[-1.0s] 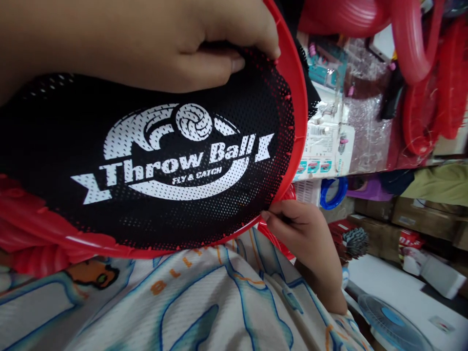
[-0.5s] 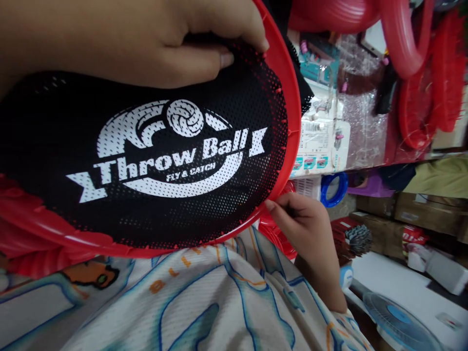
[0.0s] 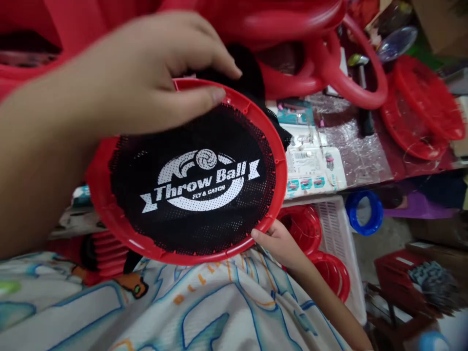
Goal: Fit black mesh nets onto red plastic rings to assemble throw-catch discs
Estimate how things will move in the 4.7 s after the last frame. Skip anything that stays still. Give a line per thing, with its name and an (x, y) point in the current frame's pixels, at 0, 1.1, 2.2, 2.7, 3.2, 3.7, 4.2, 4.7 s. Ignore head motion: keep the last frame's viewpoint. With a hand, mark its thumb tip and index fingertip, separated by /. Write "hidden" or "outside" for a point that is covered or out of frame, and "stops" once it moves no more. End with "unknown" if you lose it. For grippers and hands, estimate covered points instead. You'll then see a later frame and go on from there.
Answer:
red disc frame with black Throw Ball mesh: (192, 175) (268, 158) (196, 150) (196, 150) (223, 154) (223, 186) (254, 165) (286, 137)
red ribbed plastic ring: hidden outside (404, 53) hidden hidden (271, 155) (314, 134) hidden
left hand: (231, 107)/(239, 83) (118, 136)/(94, 102) (272, 221)/(273, 208) (244, 306)/(249, 294) (172, 159)/(145, 126) (220, 222)/(228, 175) (266, 240)/(254, 178) (323, 271)/(303, 192)
right hand: (250, 231)/(247, 227) (280, 207)/(283, 199) unknown

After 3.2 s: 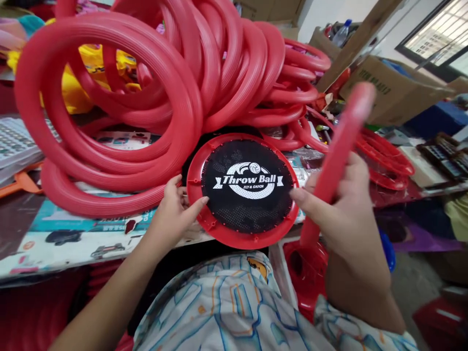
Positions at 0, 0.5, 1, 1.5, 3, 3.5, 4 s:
red disc frame with black Throw Ball mesh: (244, 190) (260, 205) (272, 194) (286, 180) (310, 179) (298, 181) (284, 191)
red ribbed plastic ring: (336, 166) (280, 188) (299, 178) (320, 164) (353, 158) (315, 168) (294, 181)
left hand: (208, 196)/(186, 174) (256, 228)/(254, 202) (285, 236)/(271, 203) (321, 253)/(300, 209) (335, 284)/(339, 263) (323, 278)/(323, 249) (310, 268)/(309, 237)
right hand: (287, 188)/(322, 146) (249, 196)/(259, 166) (313, 229)/(320, 197) (338, 239)/(356, 211) unknown

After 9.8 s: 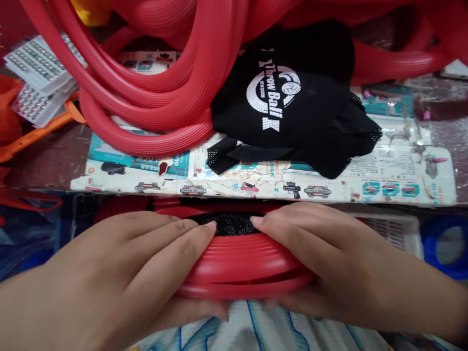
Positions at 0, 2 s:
red disc frame with black Throw Ball mesh: (234, 239) (245, 241)
left hand: (204, 295)/(213, 234) (194, 282)/(207, 223)
right hand: (267, 297)/(255, 227) (295, 280)/(275, 235)

